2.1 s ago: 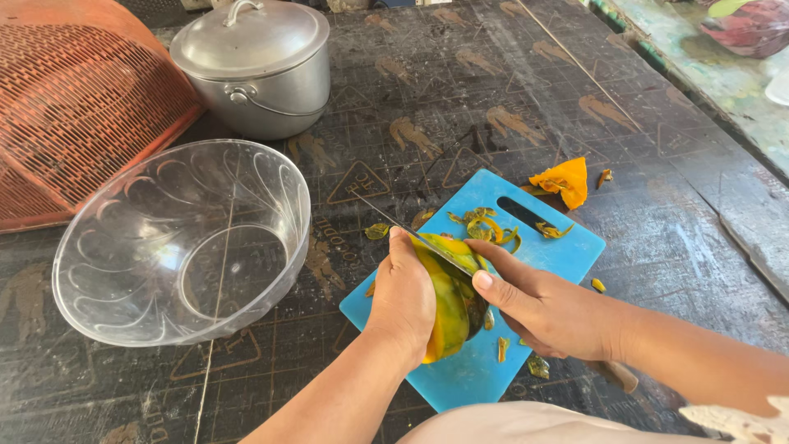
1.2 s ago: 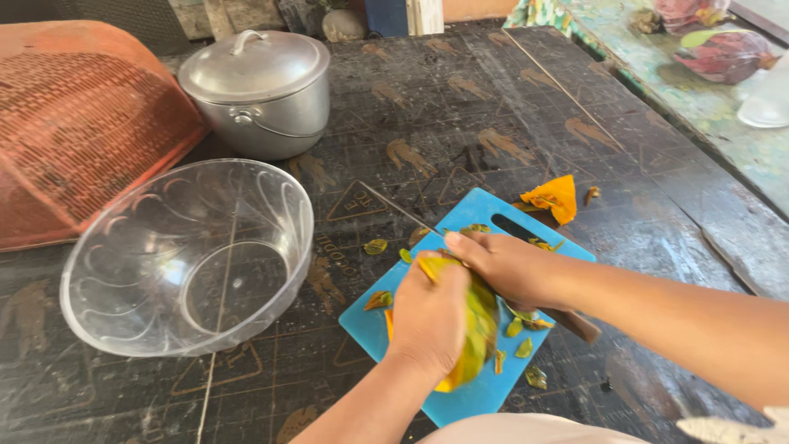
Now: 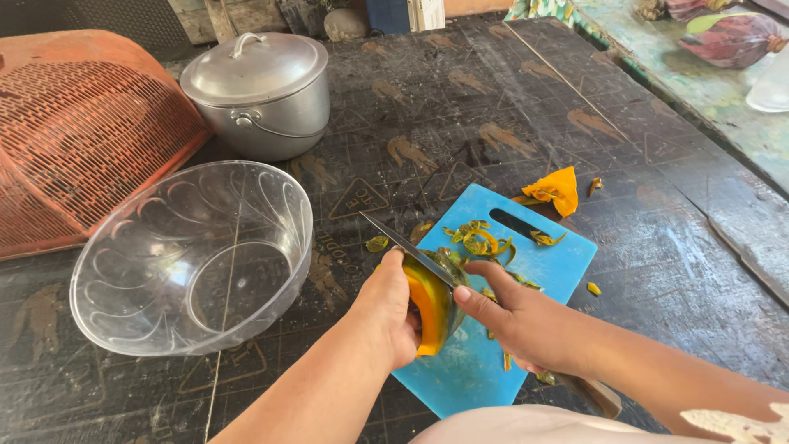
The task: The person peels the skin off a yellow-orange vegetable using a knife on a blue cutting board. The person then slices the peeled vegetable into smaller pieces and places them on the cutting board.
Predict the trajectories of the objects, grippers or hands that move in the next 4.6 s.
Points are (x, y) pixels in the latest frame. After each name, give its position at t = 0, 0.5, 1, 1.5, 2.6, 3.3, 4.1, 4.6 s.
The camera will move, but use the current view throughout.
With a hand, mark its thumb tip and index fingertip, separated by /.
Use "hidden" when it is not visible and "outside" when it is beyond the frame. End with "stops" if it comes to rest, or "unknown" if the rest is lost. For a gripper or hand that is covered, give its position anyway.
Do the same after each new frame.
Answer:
kitchen knife with wooden handle: (464, 294) (491, 291) (503, 299) (485, 290) (483, 298) (488, 321) (497, 308) (470, 338)
large green-skinned squash wedge: (430, 302) (445, 294) (439, 291) (439, 287) (436, 292) (428, 301) (425, 313) (430, 321)
left hand: (401, 245)/(436, 261) (420, 247)/(407, 247) (430, 251)/(418, 243) (446, 255)/(427, 241) (450, 259)/(428, 242) (450, 300)/(424, 251) (451, 350)/(409, 271) (471, 348)/(413, 268)
right hand: (460, 295)/(473, 270) (489, 315)/(512, 304) (489, 310)/(510, 304) (475, 297)/(496, 294) (486, 336)/(499, 314) (492, 365)/(489, 333) (490, 327)/(507, 325) (482, 377)/(487, 350)

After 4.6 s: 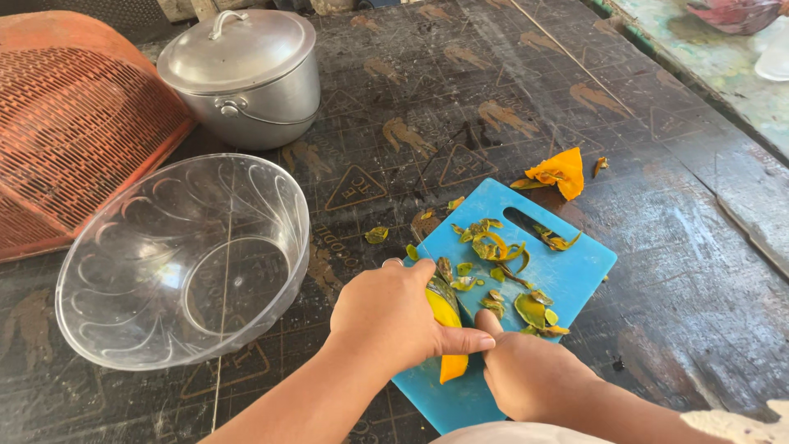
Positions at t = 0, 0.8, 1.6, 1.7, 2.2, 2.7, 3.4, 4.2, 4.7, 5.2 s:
kitchen knife with wooden handle: (481, 333) (486, 298) (506, 310) (512, 324) (506, 337) (499, 343) (507, 339) (534, 304) (538, 240) (522, 279)
large green-skinned squash wedge: (441, 326) (446, 324) (467, 335) (471, 335) (474, 328) (473, 334) (471, 336) (474, 345) (484, 295) (472, 326)
left hand: (488, 355)/(420, 268) (480, 365)/(433, 272) (506, 361)/(429, 297) (515, 360)/(435, 294) (511, 359)/(434, 292) (514, 359)/(431, 295) (509, 358)/(432, 293) (456, 290)/(444, 316) (505, 270)/(423, 269) (512, 292)/(487, 313)
right hand: (495, 373)/(498, 343) (490, 321)/(504, 311) (509, 332)/(501, 284) (515, 346)/(528, 329) (502, 363)/(518, 346) (510, 406)/(528, 383) (520, 374)/(529, 353) (534, 309)/(525, 324) (526, 249)/(525, 249) (533, 285)/(547, 313)

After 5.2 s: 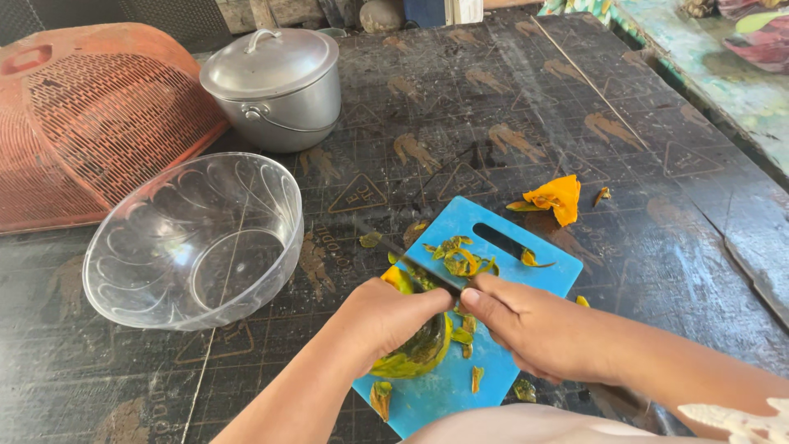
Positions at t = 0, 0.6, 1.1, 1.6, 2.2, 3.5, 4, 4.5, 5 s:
kitchen knife with wooden handle: (464, 290) (465, 295) (465, 303) (465, 308) (469, 293) (464, 306) (499, 300) (456, 321) (508, 307)
large green-skinned squash wedge: (412, 327) (423, 308) (433, 326) (434, 327) (455, 345) (456, 351) (453, 339) (428, 318) (414, 319)
left hand: (448, 300)/(432, 318) (462, 323)/(418, 305) (479, 348)/(436, 321) (477, 350)/(438, 326) (488, 393)/(443, 323) (489, 385)/(449, 338) (488, 383)/(443, 327) (468, 341)/(422, 324) (422, 300)/(435, 301)
right hand: (468, 296)/(486, 325) (463, 289)/(464, 279) (458, 304)/(459, 297) (464, 314)/(469, 293) (462, 285)/(460, 304) (455, 307)/(467, 314) (489, 269)/(480, 314) (459, 319)/(458, 295) (504, 279)/(482, 317)

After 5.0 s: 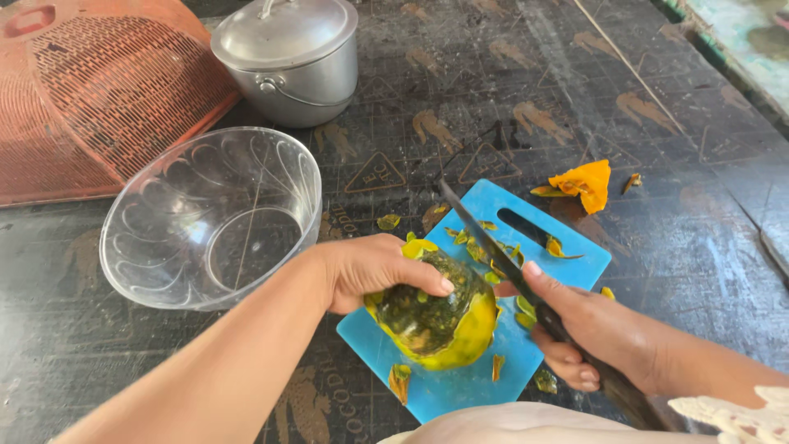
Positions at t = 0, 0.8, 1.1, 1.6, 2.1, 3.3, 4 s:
kitchen knife with wooden handle: (533, 296) (509, 271) (525, 266) (533, 308) (568, 347) (482, 293) (472, 283)
large green-skinned squash wedge: (434, 308) (430, 298) (464, 279) (466, 285) (475, 295) (464, 315) (461, 319)
left hand: (445, 290)/(456, 290) (482, 298)/(399, 214) (490, 311)/(431, 201) (437, 295)/(434, 252) (446, 297)/(433, 267) (426, 313)/(440, 271) (413, 311)/(428, 274)
right hand: (530, 267)/(504, 305) (490, 246)/(490, 293) (497, 254)/(490, 284) (516, 283)/(496, 279) (579, 371)/(587, 364) (486, 295)/(493, 282) (468, 287)/(485, 285)

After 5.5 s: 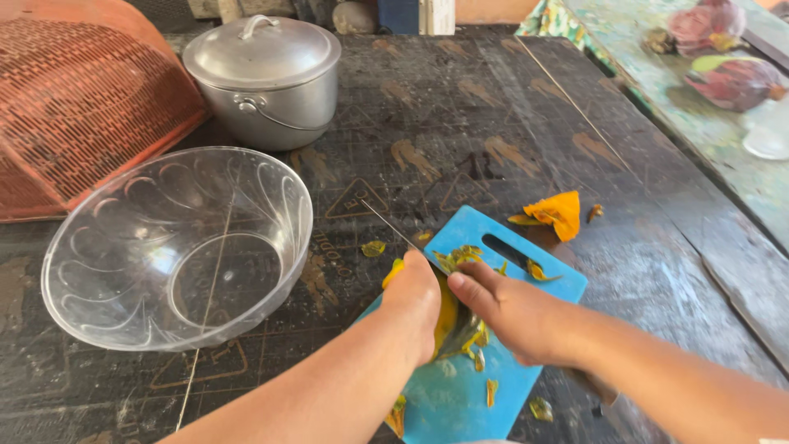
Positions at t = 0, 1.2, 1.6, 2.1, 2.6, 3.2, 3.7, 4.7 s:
kitchen knife with wooden handle: (459, 282) (478, 319) (489, 333) (471, 309) (505, 308) (529, 281) (498, 304) (525, 297)
large green-skinned squash wedge: (441, 313) (462, 342) (460, 338) (455, 339) (463, 338) (473, 341) (469, 333) (474, 323)
left hand: (413, 253)/(449, 272) (478, 358)/(415, 312) (496, 343)/(431, 309) (485, 351)/(432, 302) (494, 353)/(434, 301) (503, 366)/(428, 289) (510, 335)/(446, 298) (509, 325)/(450, 288)
right hand: (459, 283)/(458, 292) (485, 329)/(480, 314) (493, 340)/(492, 304) (478, 310)/(471, 286) (486, 307)/(469, 280) (507, 252)/(510, 284) (489, 287)/(481, 289) (498, 269)/(487, 289)

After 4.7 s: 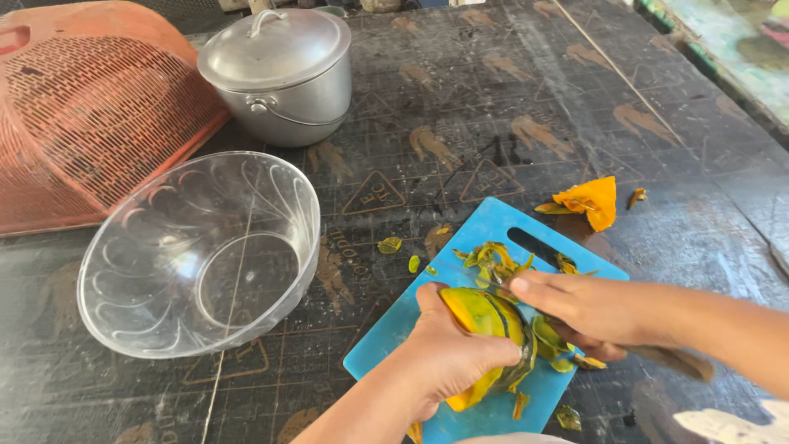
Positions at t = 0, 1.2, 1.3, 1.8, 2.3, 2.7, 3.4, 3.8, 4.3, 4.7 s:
kitchen knife with wooden handle: (542, 308) (501, 302) (512, 292) (545, 334) (535, 343) (511, 317) (584, 366) (568, 366) (583, 334) (548, 314)
large green-skinned squash wedge: (481, 342) (466, 338) (470, 335) (482, 342) (491, 341) (491, 334) (491, 344) (479, 336) (509, 376) (459, 355)
left hand: (517, 348)/(457, 300) (478, 298)/(431, 289) (485, 293)/(432, 283) (499, 371)/(461, 302) (511, 345)/(465, 302) (506, 338)/(468, 301) (516, 353)/(475, 302) (469, 277)/(448, 292) (505, 385)/(505, 343) (484, 368)/(471, 333)
right hand: (509, 279)/(502, 297) (494, 286)/(495, 311) (500, 280)/(503, 317) (543, 322)/(523, 342) (526, 333)/(506, 311) (515, 316)/(504, 299) (578, 387)/(582, 381) (574, 378)/(575, 403) (546, 319)/(533, 346) (516, 325)/(519, 328)

